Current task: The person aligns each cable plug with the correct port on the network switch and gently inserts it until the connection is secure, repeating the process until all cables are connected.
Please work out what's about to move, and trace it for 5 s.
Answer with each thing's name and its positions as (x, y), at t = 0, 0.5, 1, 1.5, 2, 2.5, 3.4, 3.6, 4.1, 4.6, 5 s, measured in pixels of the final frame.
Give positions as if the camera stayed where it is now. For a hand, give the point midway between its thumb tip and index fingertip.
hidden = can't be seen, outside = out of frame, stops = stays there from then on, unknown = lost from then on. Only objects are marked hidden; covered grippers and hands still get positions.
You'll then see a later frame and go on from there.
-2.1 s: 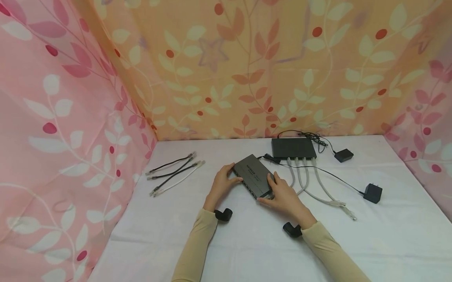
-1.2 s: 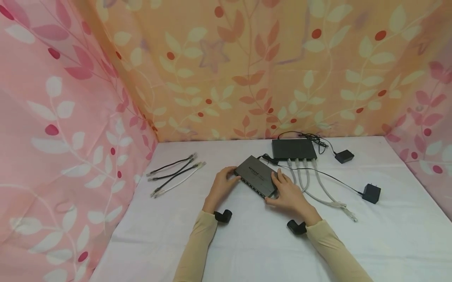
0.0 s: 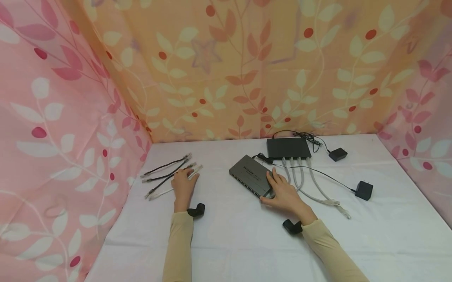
short white ethernet cable: (174, 188) (176, 188) (182, 193) (193, 198) (211, 208) (224, 215) (232, 219) stops
left hand: (194, 172) (197, 174) (203, 175) (215, 182) (233, 192) (244, 200) (251, 200) (252, 200) (253, 200) (254, 200) (249, 202)

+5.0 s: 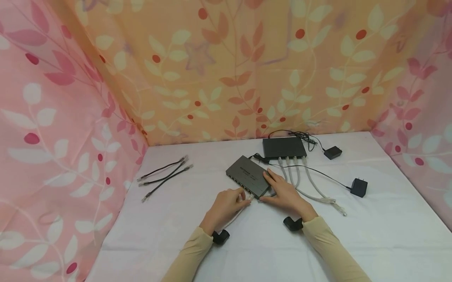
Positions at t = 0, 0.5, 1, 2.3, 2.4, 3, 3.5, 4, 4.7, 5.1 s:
short black ethernet cable: (164, 181) (164, 181) (164, 181) (163, 183) (163, 183) (166, 186) (171, 191) (179, 195) (189, 200) (196, 203)
left hand: (246, 202) (221, 192) (192, 172) (185, 168) (185, 168) (187, 171) (192, 174) (198, 178) (209, 184) (216, 187)

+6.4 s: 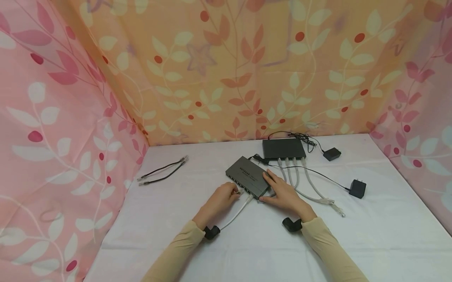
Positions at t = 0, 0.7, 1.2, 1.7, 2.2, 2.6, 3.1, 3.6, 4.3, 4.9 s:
left hand: (238, 195) (241, 196) (241, 195) (243, 194) (244, 194) (244, 194) (231, 187) (208, 177) (187, 167) (179, 165)

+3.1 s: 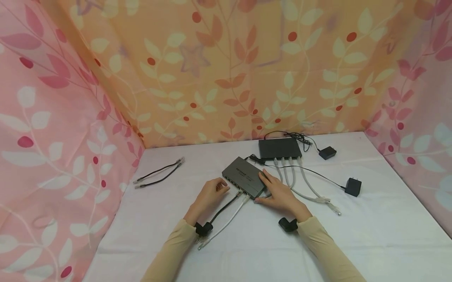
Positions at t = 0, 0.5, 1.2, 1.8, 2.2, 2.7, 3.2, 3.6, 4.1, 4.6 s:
short black ethernet cable: (162, 179) (162, 179) (162, 179) (162, 179) (159, 181) (160, 181) (162, 182) (166, 186) (175, 192) (184, 195)
left hand: (227, 188) (204, 178) (183, 169) (175, 167) (176, 167) (177, 168) (179, 169) (184, 173) (193, 177) (203, 181)

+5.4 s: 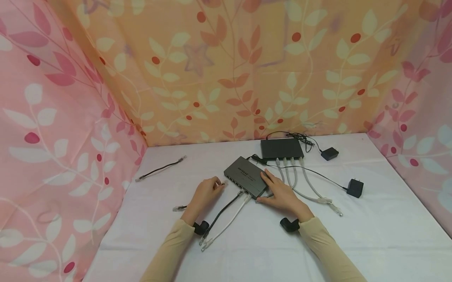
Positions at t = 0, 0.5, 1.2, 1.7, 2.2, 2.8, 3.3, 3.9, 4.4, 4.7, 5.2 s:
short black ethernet cable: (201, 200) (206, 201) (210, 204) stops
left hand: (221, 187) (227, 189) (231, 192) (233, 191) (234, 188) (234, 189) (230, 189) (205, 175) (189, 166) (182, 161) (177, 162)

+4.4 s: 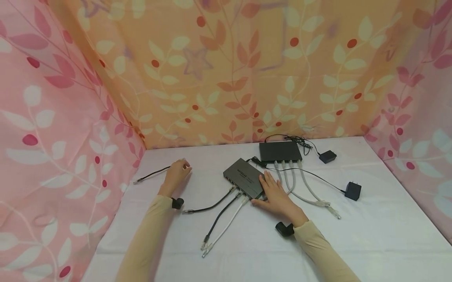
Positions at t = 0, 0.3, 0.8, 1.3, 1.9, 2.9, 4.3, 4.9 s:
short black ethernet cable: (159, 171) (159, 171) (158, 171) (161, 174) (166, 179) (182, 189) (202, 195) (203, 195)
left hand: (188, 168) (181, 164) (176, 164) (180, 167) (186, 170) (204, 181) (225, 187) (226, 187)

